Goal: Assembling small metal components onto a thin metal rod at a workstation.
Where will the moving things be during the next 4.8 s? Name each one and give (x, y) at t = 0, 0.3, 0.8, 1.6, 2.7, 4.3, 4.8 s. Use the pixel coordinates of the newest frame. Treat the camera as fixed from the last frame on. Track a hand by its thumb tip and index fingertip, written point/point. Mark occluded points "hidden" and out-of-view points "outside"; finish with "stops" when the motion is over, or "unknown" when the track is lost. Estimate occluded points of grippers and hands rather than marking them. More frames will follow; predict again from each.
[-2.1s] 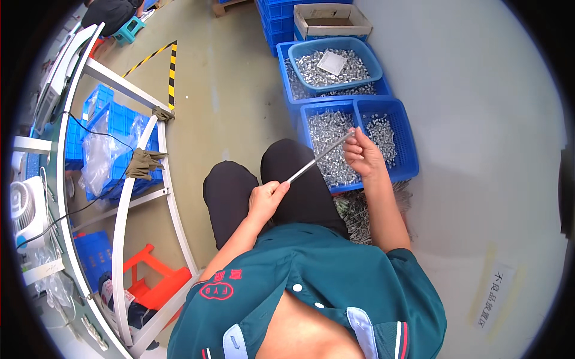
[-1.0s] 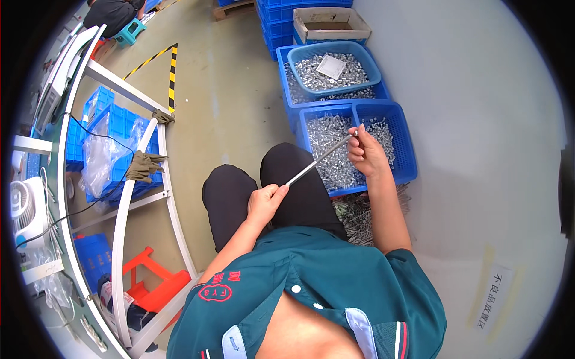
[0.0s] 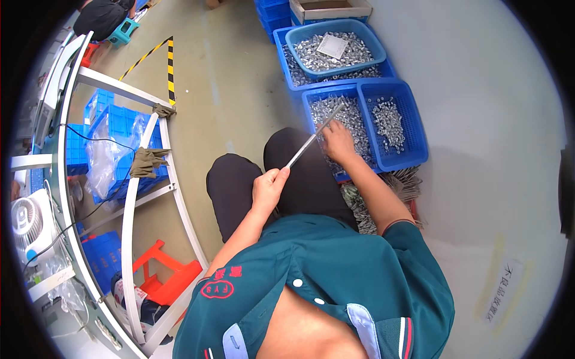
handful of small metal nuts: hidden hidden (345, 139) (348, 131) (357, 126) stops
right hand: (327, 139)/(323, 125) (324, 137)/(320, 128) (337, 136)/(341, 139) (348, 118)/(341, 121) (350, 106)/(340, 108) (356, 104)/(350, 100) (352, 106)/(344, 100)

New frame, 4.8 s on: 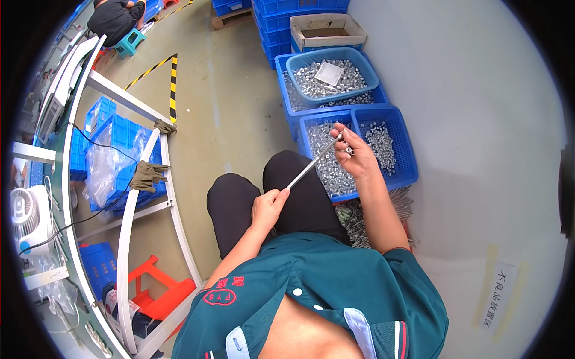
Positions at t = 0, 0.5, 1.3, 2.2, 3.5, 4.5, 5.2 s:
right hand: (345, 131)/(338, 126) (342, 134)/(335, 128) (341, 147)/(336, 145) (348, 136)/(344, 135) (349, 131)/(348, 126) (350, 130)/(345, 128) (345, 134)/(342, 134)

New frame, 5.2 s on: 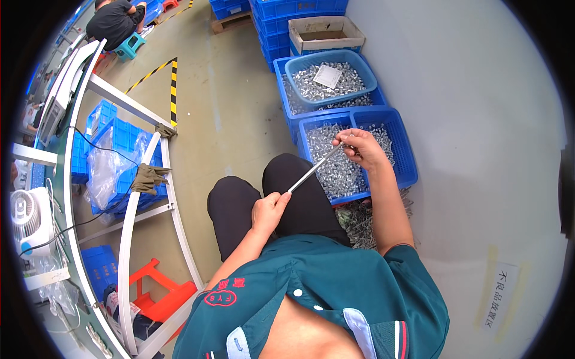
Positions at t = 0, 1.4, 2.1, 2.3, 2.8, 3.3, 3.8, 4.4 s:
handful of small metal nuts: (354, 149) (351, 151) (344, 160) (344, 165) (353, 157) (352, 154) stops
right hand: (343, 136)/(340, 137) (347, 128)/(342, 134) (332, 143)/(325, 145) (332, 147)/(324, 148) (349, 137)/(344, 141) (349, 134)/(343, 134) (349, 135)/(343, 133) (344, 137)/(340, 141)

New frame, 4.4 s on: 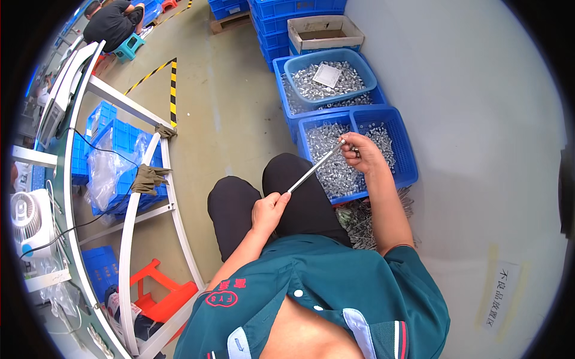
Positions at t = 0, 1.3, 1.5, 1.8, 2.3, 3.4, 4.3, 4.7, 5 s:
thin metal rod: (314, 167) (314, 165) (313, 164) (315, 165) (316, 166) (314, 165) (315, 166) (312, 163) (332, 144)
handful of small metal nuts: (356, 152) (349, 152) (347, 155) (357, 153) (353, 152) (350, 159) (352, 153) (351, 158) (334, 188)
left hand: (288, 194)/(277, 207) (287, 193)/(276, 207) (287, 192)/(277, 207) (288, 193)/(277, 207) (288, 193)/(277, 207) (287, 193)/(277, 207) (288, 194)/(276, 208) (286, 191)/(276, 207) (305, 167)/(301, 186)
right hand: (344, 135)/(340, 139) (343, 134)/(337, 137) (345, 136)/(336, 136) (351, 133)/(346, 134) (349, 131)/(346, 136) (349, 141)/(340, 141) (347, 132)/(343, 139) (340, 140)/(333, 141) (324, 175)/(315, 175)

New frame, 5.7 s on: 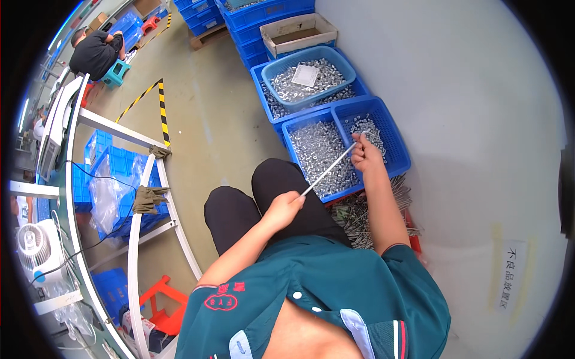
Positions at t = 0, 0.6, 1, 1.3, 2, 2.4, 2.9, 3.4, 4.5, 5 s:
thin metal rod: (329, 169) (294, 164) (294, 166) stops
handful of small metal nuts: (362, 153) (333, 153) (331, 156) (336, 151) (333, 146) (328, 152) (334, 150) (335, 144) (333, 148) (330, 148)
left hand: (302, 197)/(298, 206) (272, 201)/(270, 210) stops
right hand: (361, 134)/(353, 136) (331, 142)/(326, 145) (328, 146)/(324, 145) (331, 135)/(326, 135) (326, 128)/(320, 133) (321, 133)/(310, 138) (329, 139)/(324, 135) (329, 127)/(322, 122) (328, 130)/(319, 129) (325, 130)/(318, 127)

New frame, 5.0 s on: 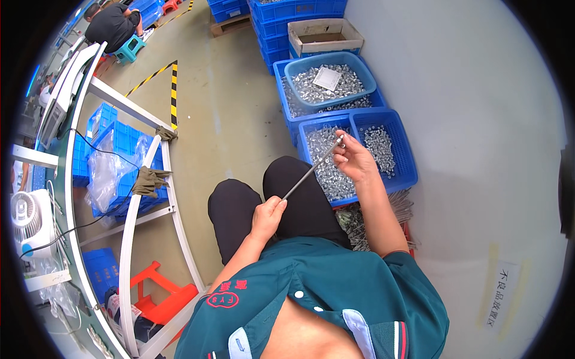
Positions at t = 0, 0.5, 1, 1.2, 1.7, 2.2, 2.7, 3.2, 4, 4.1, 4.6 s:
handful of small metal nuts: (348, 154) (331, 174) (348, 156) (350, 153) (354, 150) (329, 174) (349, 151) hidden hidden hidden hidden
right hand: (345, 136)/(338, 133) (321, 166)/(317, 163) (347, 142)/(340, 143) (349, 135)/(341, 138) (344, 135)/(340, 140) (316, 162)/(317, 166) (349, 142)/(346, 137) (344, 133)/(341, 129) (349, 134)/(344, 127) (350, 131)/(346, 124) (345, 136)/(341, 127)

